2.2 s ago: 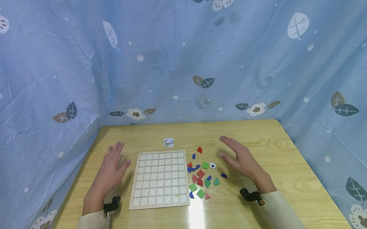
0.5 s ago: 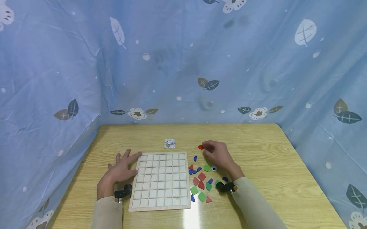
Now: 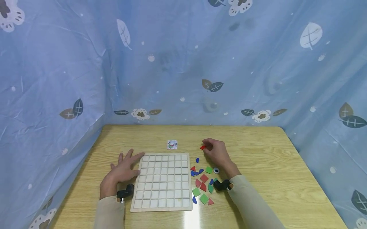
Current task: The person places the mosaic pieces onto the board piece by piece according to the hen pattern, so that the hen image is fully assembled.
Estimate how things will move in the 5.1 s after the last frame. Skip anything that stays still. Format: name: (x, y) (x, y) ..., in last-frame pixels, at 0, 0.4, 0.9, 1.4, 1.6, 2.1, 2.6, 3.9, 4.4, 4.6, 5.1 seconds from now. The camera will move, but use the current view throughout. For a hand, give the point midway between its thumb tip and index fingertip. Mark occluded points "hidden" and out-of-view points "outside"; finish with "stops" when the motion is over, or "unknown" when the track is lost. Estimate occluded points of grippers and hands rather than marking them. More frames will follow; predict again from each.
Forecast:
red quarter-circle mosaic piece: (203, 148) (202, 148) (185, 154) (164, 159) (159, 161) (151, 163) stops
right hand: (204, 146) (203, 147) (186, 153) (165, 158) (158, 160) (151, 163) (150, 164) (152, 163) (176, 168) (190, 169) (212, 169)

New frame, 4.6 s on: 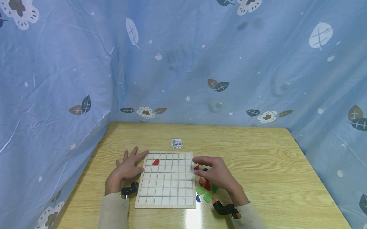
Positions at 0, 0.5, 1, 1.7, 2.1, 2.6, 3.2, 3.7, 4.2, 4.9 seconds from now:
white eye mosaic piece: (220, 170) (220, 170) (221, 171) (222, 172) (221, 172) (220, 171) (192, 165) (169, 163) (155, 167) (154, 169)
right hand: (195, 168) (217, 168) (219, 170) (223, 172) (222, 172) (221, 171) (193, 165) (169, 163) (153, 166) (152, 169)

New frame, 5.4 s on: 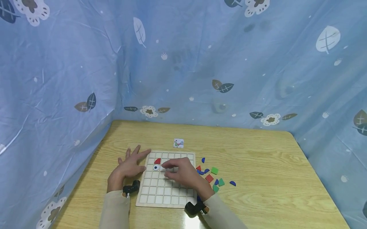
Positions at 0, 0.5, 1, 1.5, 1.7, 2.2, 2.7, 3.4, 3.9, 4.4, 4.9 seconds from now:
red triangle mosaic piece: (215, 202) (215, 202) (215, 202) (215, 202) (215, 202) (219, 200) (218, 199) (186, 174) (163, 167) (153, 167) (150, 167)
right hand: (164, 172) (199, 179) (218, 197) (214, 201) (213, 202) (219, 201) (219, 198) (188, 174) (163, 166) (151, 167) (147, 168)

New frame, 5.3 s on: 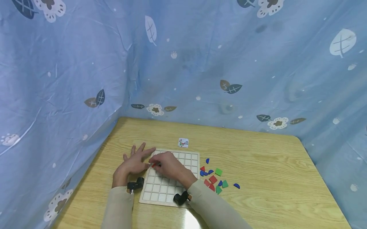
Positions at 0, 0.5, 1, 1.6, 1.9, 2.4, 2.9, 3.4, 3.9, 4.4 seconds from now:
right hand: (151, 166) (152, 165) (152, 167) (167, 174) (189, 179) (230, 184) (230, 176) (223, 171) stops

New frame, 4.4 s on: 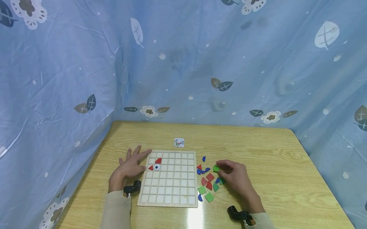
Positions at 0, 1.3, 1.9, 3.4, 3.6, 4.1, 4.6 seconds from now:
green square mosaic piece: (216, 169) (173, 169) (159, 171) (155, 174) stops
right hand: (218, 169) (174, 169) (159, 171) (153, 178) (153, 178) (162, 180) (194, 186)

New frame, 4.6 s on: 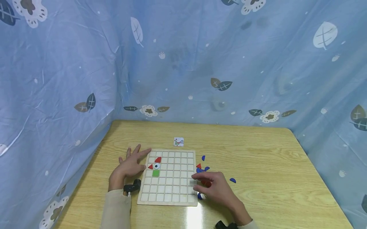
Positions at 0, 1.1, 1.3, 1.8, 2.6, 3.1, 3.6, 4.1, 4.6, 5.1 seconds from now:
green square mosaic piece: hidden (208, 195) (209, 195) (211, 196) (188, 186) (165, 181) (155, 181) stops
right hand: (194, 185) (206, 198) (208, 198) (212, 198) (191, 187) (166, 182) (154, 181) (153, 182) (153, 182) (170, 191)

